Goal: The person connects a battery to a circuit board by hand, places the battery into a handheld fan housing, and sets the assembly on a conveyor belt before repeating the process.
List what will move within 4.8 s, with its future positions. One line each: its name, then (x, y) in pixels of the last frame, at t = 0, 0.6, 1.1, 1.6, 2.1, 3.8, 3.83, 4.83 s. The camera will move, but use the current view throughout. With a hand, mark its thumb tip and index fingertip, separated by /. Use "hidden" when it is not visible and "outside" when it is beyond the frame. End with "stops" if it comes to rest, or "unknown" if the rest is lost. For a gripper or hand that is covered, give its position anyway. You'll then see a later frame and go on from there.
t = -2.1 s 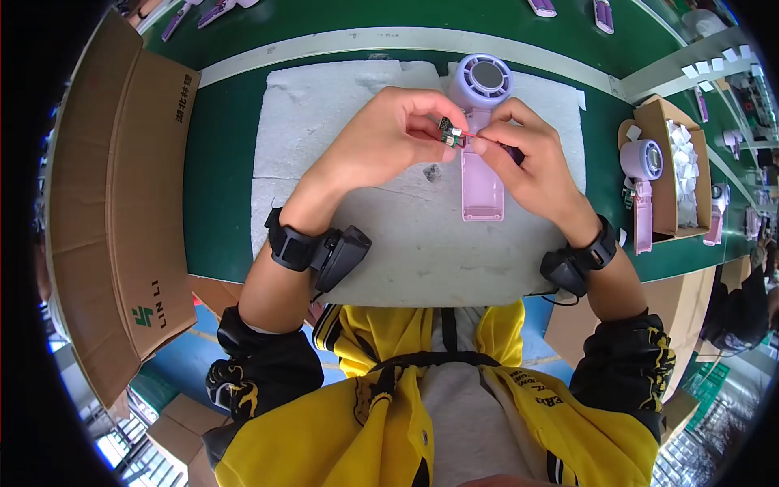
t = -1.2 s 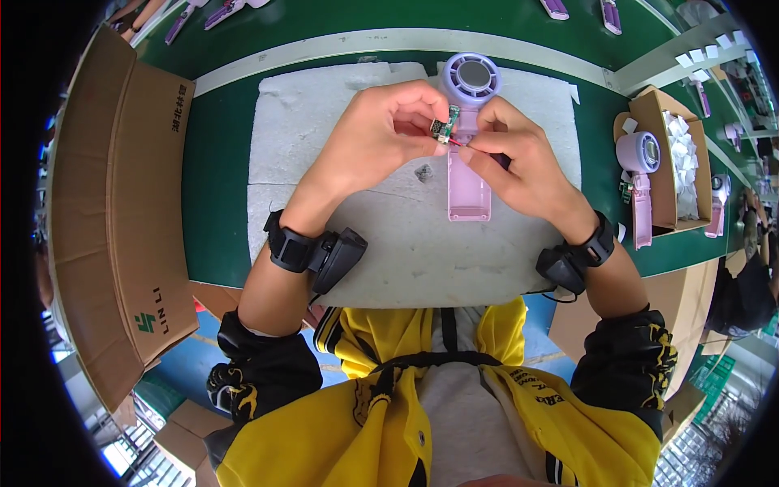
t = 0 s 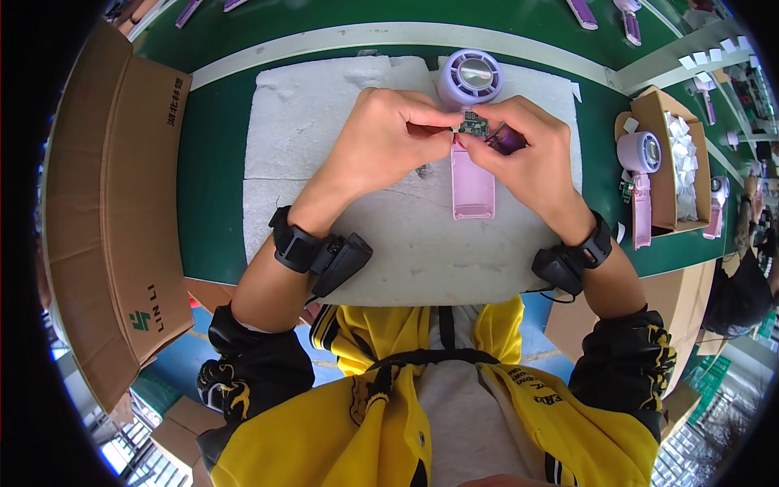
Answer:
lilac handheld fan housing: (472, 141) (476, 136) (476, 137) (470, 134) (453, 123) (458, 119) (457, 118) (463, 117)
small green circuit board: (473, 125) (470, 129) (470, 134) (466, 137) (452, 126) (455, 123) (454, 124) (461, 121)
left hand: (443, 141)/(457, 120) (454, 148)/(466, 121) (460, 153)/(470, 126) (447, 139)/(471, 123) (435, 142)/(464, 118) (440, 135)/(464, 113) (441, 136)/(465, 113) (455, 138)/(475, 112)
right hand: (467, 138)/(476, 109) (481, 133)/(486, 120) (486, 139)/(490, 126) (481, 139)/(487, 120) (500, 157)/(485, 122) (526, 152)/(527, 144) (531, 148)/(532, 140) (537, 145)/(543, 143)

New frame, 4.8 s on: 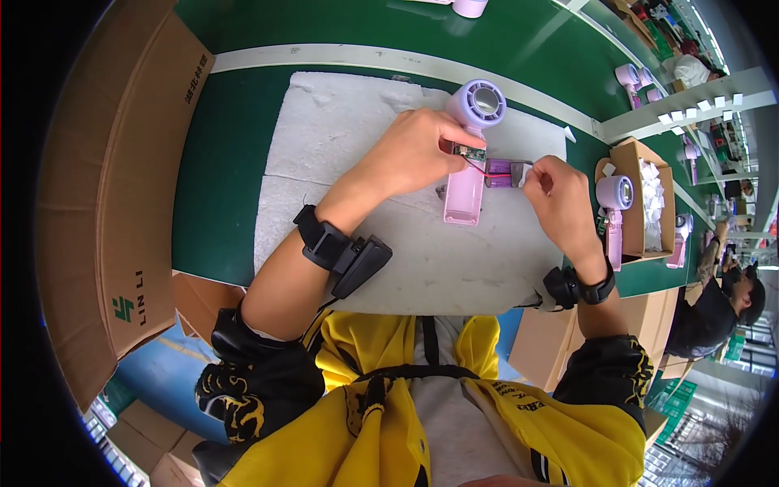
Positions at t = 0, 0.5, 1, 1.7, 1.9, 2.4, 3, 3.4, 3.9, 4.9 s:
lilac handheld fan housing: (470, 149) (469, 148) (477, 149) (458, 144) (448, 144) (447, 143) (452, 144) (457, 142) (459, 140) (453, 157)
small green circuit board: (469, 152) (468, 151) (474, 153) (463, 146) (456, 146) (462, 147) (470, 150) (471, 150) (463, 145) (453, 163)
purple battery pack: (508, 174) (503, 170) (513, 173) (504, 208) (495, 208) (493, 192) (460, 195) (462, 188) (457, 182) (450, 202)
small white backing paper: (522, 177) (535, 182) (548, 188) (572, 57) stops
left hand: (462, 166)/(482, 146) (459, 164)/(480, 143) (461, 165)/(482, 144) (454, 159)/(473, 136) (448, 158)/(466, 137) (452, 155)/(468, 136) (453, 152)/(473, 137) (449, 154)/(479, 137) (460, 161)/(475, 134) (449, 194)/(472, 152)
right hand: (529, 180)/(534, 179) (520, 165)/(533, 172) (551, 185)/(553, 187) (498, 210)/(484, 176) (509, 229)/(473, 166) (505, 234)/(481, 156) (466, 229)/(470, 172) (466, 223)/(473, 184) (459, 218)/(482, 186) (459, 218)/(465, 182)

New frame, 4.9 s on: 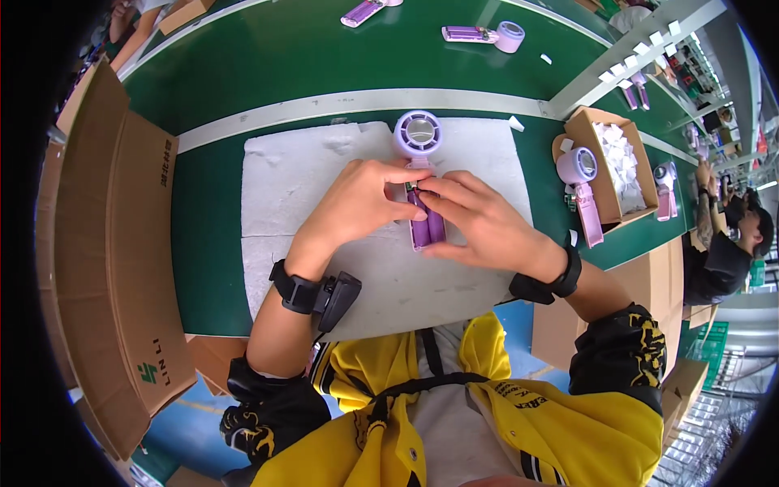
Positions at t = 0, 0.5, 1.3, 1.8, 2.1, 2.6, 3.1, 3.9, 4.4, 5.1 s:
lilac handheld fan housing: (420, 178) (467, 24) stops
purple battery pack: (426, 222) (471, 38) stops
lilac handheld fan housing: (583, 192) (572, 182) (554, 166) (469, 206) (463, 204) (458, 205) (461, 208) (460, 213) (464, 213) (467, 210)
large cardboard box flap: (75, 262) (75, 262) (75, 262) (75, 262) (167, 264) (126, 283) stops
left hand: (418, 216)/(430, 171) (396, 157)/(393, 117) (409, 132)/(411, 117) (103, 372)/(101, 372) (187, 357)/(186, 368) (129, 287)/(84, 257) (125, 298)/(93, 256) (121, 279)/(89, 245) (119, 275)/(84, 249) (108, 280)/(78, 254)
right hand: (433, 236)/(428, 202) (522, 114)/(527, 83) (553, 137)/(537, 107) (438, 139)/(435, 127) (428, 141)/(422, 131) (417, 140)/(412, 132) (416, 143)/(412, 134) (413, 146)/(408, 136) (414, 143)/(410, 134) (420, 145)/(413, 134)

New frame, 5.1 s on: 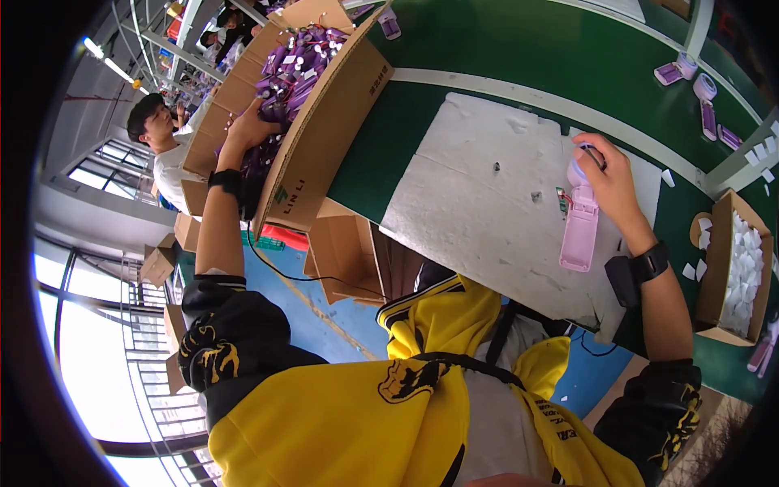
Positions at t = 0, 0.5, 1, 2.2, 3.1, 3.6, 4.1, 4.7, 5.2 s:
lilac handheld fan housing: (583, 211) (581, 209) (581, 208) (563, 201) (575, 208) (574, 208) (577, 220) (596, 233) (591, 232)
bunch of purple battery packs: (268, 112) (268, 115) (246, 109) (389, 124) (403, 137) stops
large cardboard box flap: (307, 116) (307, 116) (307, 116) (307, 116) (307, 116) (335, 129) (323, 127) (331, 134) (326, 137)
left hand: (278, 129)/(259, 101) (271, 125)/(257, 101) (248, 104)/(243, 95) (398, 117)/(394, 97) (215, 112)/(204, 102) (343, 74)/(345, 83) (265, 64)/(264, 57) (287, 75)/(266, 51) (276, 77)/(258, 61)
right hand: (577, 154)/(577, 144) (577, 151)/(575, 142) (577, 151)/(575, 142) (558, 151)/(560, 138) (572, 155)/(572, 145) (572, 157)/(571, 146) (573, 167)/(572, 155) (595, 181)/(593, 171) (591, 182)/(588, 171)

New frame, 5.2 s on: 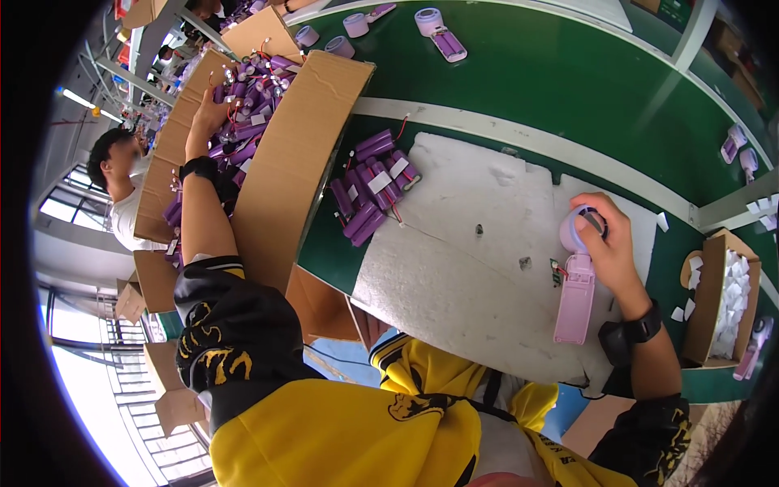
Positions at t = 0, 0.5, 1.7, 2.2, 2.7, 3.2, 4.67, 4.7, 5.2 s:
lilac handheld fan housing: (578, 273) (576, 270) (574, 270) (576, 269) (576, 270) (577, 270) (549, 256) (550, 256) (526, 236)
bunch of purple battery packs: (222, 95) (228, 92) (233, 96) (232, 93) (235, 94) (236, 96) (224, 54) (240, 45) (381, 150)
large cardboard box flap: (292, 164) (293, 164) (300, 163) (302, 163) (303, 162) (303, 162) (294, 166) (294, 167) (261, 174)
left hand: (236, 101)/(216, 83) (243, 95)/(224, 80) (242, 101)/(229, 84) (239, 96)/(225, 86) (241, 99)/(228, 87) (247, 100)/(237, 89) (239, 57)/(218, 36) (257, 57)/(238, 30) (393, 176)/(385, 136)
right hand: (579, 221)/(576, 207) (575, 218)/(572, 205) (573, 219)/(570, 204) (574, 219)/(571, 203) (576, 218)/(574, 203) (576, 218)/(574, 203) (541, 205)/(544, 192) (542, 204)/(544, 191) (518, 187)/(521, 176)

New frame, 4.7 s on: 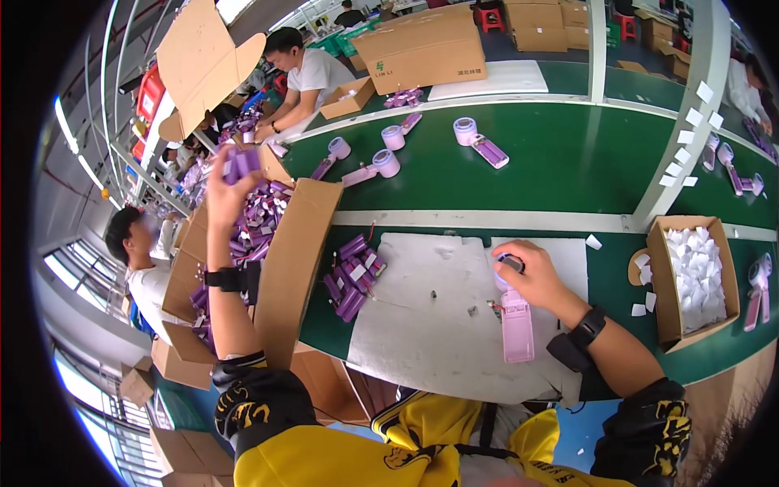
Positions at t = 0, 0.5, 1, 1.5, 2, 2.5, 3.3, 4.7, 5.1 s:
lilac handheld fan housing: (515, 308) (492, 299) (488, 301) (495, 302) (496, 305) (500, 311) (549, 290) (511, 285) (516, 304)
bunch of purple battery packs: (241, 164) (365, 254) (363, 261) (365, 261) (362, 260) (370, 253) stops
large cardboard box flap: (292, 268) (270, 269) (270, 269) (270, 269) (270, 269) (270, 269) (270, 269) hidden hidden
lilac handheld fan housing: (374, 168) (374, 168) (374, 168) (374, 168) (374, 168) (374, 168) (425, 158) hidden hidden
left hand: (256, 177)/(239, 151) (373, 272)/(363, 240) (365, 273)/(355, 245) (365, 277)/(359, 248) (353, 285)/(353, 257) (388, 219)/(385, 194) (419, 184)/(416, 163) (474, 412)/(485, 404) (483, 391)/(495, 382)
right hand: (496, 267)/(497, 257) (474, 259)/(476, 250) (471, 258)/(473, 250) (477, 260)/(479, 251) (477, 263)/(479, 253) (475, 283)/(481, 256) (536, 271)/(541, 232) (526, 265)/(530, 224) (531, 303)/(543, 252)

